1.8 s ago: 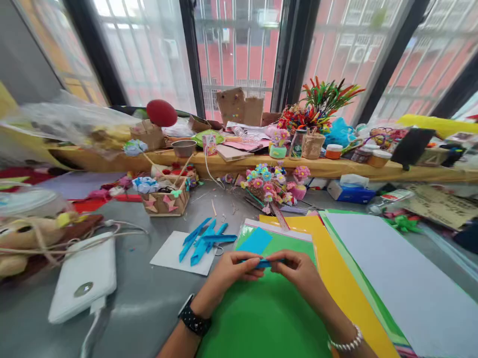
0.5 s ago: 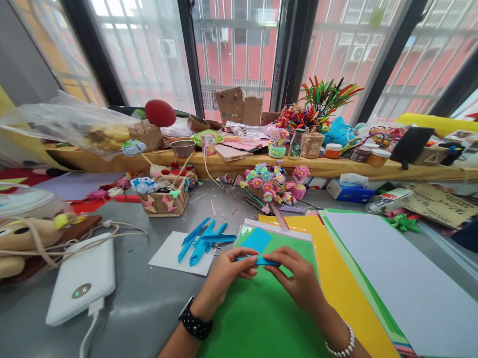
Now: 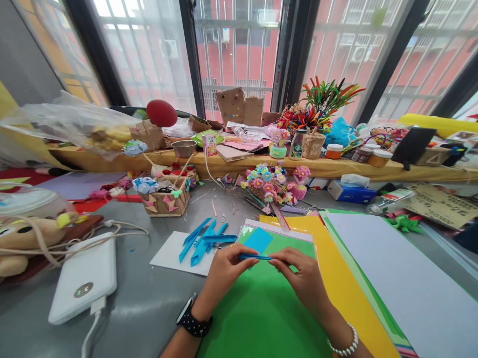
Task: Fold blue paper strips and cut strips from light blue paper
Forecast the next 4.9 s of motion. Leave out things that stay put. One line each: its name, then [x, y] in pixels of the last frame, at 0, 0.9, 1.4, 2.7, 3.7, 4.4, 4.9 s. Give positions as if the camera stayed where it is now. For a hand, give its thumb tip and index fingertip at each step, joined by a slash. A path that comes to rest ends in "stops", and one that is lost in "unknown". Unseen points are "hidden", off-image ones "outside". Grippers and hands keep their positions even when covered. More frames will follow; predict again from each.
narrow folded blue paper strip: [259, 257] [263, 254] [263, 255] [266, 265] [263, 251] stops
left hand: [258, 260]/[259, 256] [252, 258]/[253, 257] [254, 259]/[246, 244] [262, 265]/[265, 266] [251, 254]/[247, 252] [247, 252]/[237, 242] [246, 251]/[232, 249]
right hand: [272, 260]/[267, 259] [277, 259]/[271, 254] [277, 257]/[272, 257] [269, 264]/[267, 267] [281, 253]/[279, 255] stops

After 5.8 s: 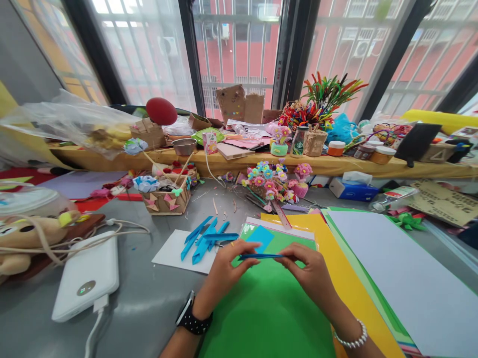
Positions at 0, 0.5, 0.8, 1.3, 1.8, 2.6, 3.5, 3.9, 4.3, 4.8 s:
narrow folded blue paper strip: [262, 256] [268, 269] [270, 271] [270, 263] [252, 240] hidden hidden hidden hidden hidden
blue paper rectangle: [259, 240] [259, 240] [259, 240] [259, 240] [259, 240] [257, 245] [270, 251] [268, 257] [267, 256] [261, 259]
left hand: [258, 259]/[261, 246] [268, 271]/[266, 277] [274, 273]/[266, 281] [272, 276]/[273, 280] [248, 245]/[248, 251] [258, 270]/[256, 246] [248, 244]/[247, 240] [264, 256]/[260, 272] [263, 255]/[258, 270] [255, 245]/[258, 264]
right hand: [278, 256]/[277, 261] [267, 262]/[270, 268] [273, 251]/[272, 269] [271, 258]/[267, 257] [275, 252]/[268, 253] [270, 258]/[263, 263] [273, 253]/[271, 257] [269, 258]/[269, 258] [269, 257]/[271, 254] [275, 266]/[259, 251]

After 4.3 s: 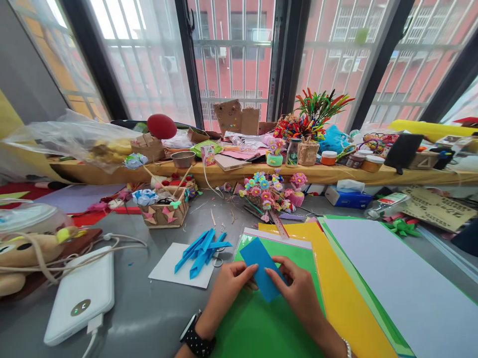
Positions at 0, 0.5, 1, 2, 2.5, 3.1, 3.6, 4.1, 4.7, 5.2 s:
blue paper rectangle: [262, 267] [257, 270] [255, 268] [268, 298] [268, 300] [262, 288] [263, 288] [265, 294] [270, 301] [264, 285]
left hand: [261, 266]/[256, 283] [253, 257]/[256, 276] [255, 259]/[255, 275] [269, 276]/[263, 291] [269, 276]/[266, 297] [262, 265]/[260, 285] [262, 266]/[257, 285] [266, 273]/[259, 285] [270, 280]/[267, 290] [261, 267]/[257, 279]
right hand: [267, 269]/[269, 265] [273, 277]/[256, 262] [261, 290]/[251, 266] [269, 267]/[268, 279] [268, 268]/[268, 279] [261, 276]/[262, 289] [260, 278]/[265, 289] [264, 271]/[266, 279] [267, 269]/[269, 278] [261, 277]/[265, 291]

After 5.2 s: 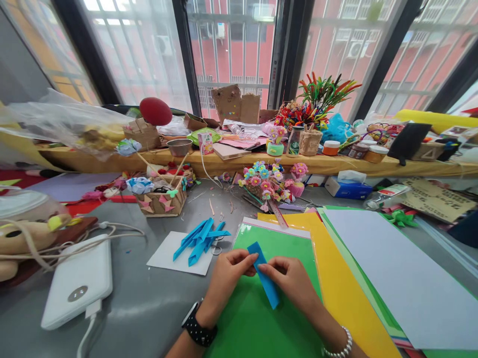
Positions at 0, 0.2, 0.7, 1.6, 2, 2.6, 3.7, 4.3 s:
blue paper rectangle: [263, 274] [264, 275] [258, 262] [261, 265] [262, 269] [262, 258] [255, 253] [263, 253]
left hand: [259, 256]/[255, 267] [259, 256]/[255, 267] [249, 247]/[246, 257] [254, 261]/[255, 265] [261, 265]/[262, 270] [250, 253]/[248, 260] [249, 252]/[250, 261] [244, 248]/[244, 256]
right hand: [259, 265]/[263, 279] [259, 265]/[265, 278] [260, 264]/[263, 272] [274, 258]/[273, 265] [268, 263]/[265, 268] [275, 251]/[274, 258] [285, 241]/[282, 246] [281, 244]/[281, 248]

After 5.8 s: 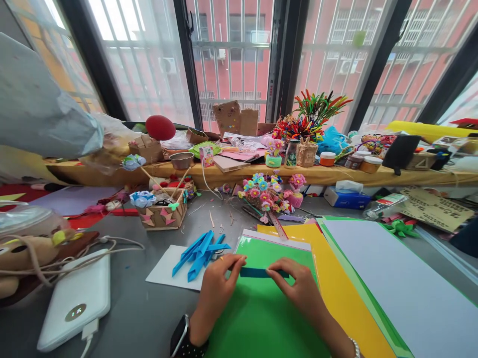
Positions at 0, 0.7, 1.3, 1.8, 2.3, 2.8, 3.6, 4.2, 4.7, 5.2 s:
blue paper rectangle: [258, 272] [268, 264] [255, 267] [264, 273] [264, 265] [261, 277] [262, 271] [263, 273] [262, 273] [262, 265]
left hand: [244, 261]/[248, 262] [240, 258]/[244, 257] [246, 267]/[250, 268] [252, 271]/[255, 275] [240, 259]/[244, 254] [257, 278]/[260, 280] [251, 271]/[255, 273] [254, 274]/[257, 276] [254, 276]/[257, 278] [242, 265]/[247, 265]
right hand: [270, 270]/[267, 275] [277, 263]/[275, 268] [279, 261]/[274, 265] [272, 267]/[272, 274] [278, 261]/[278, 266] [266, 276]/[263, 280] [271, 269]/[269, 273] [271, 271]/[267, 273] [269, 273]/[266, 273] [276, 264]/[274, 268]

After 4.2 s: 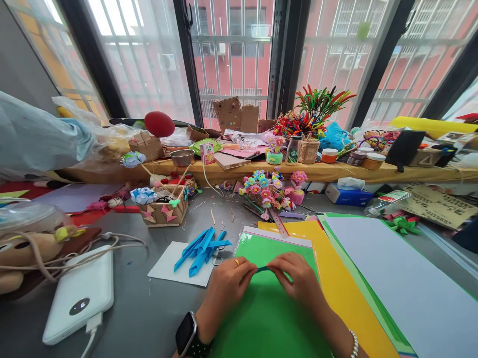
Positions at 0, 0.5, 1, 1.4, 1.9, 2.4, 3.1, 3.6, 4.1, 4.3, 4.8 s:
blue paper rectangle: [263, 268] [262, 269] [262, 261] [263, 270] [263, 272] [266, 277] [267, 279] [267, 283] [270, 283] [270, 278] [273, 281]
left hand: [254, 270]/[257, 272] [255, 272]/[257, 273] [242, 261]/[247, 261] [257, 275]/[263, 258] [265, 285]/[266, 265] [270, 289]/[271, 269] [271, 290]/[271, 266] [273, 285]/[273, 265] [275, 289]/[273, 261] [273, 285]/[272, 260] [270, 279]/[271, 259]
right hand: [272, 267]/[267, 268] [269, 269]/[267, 269] [277, 260]/[275, 264] [271, 267]/[270, 272] [267, 274]/[266, 271] [268, 274]/[269, 274] [269, 269]/[268, 272] [270, 266]/[269, 271] [273, 261]/[269, 272] [274, 259]/[273, 276] [274, 264]/[269, 268]

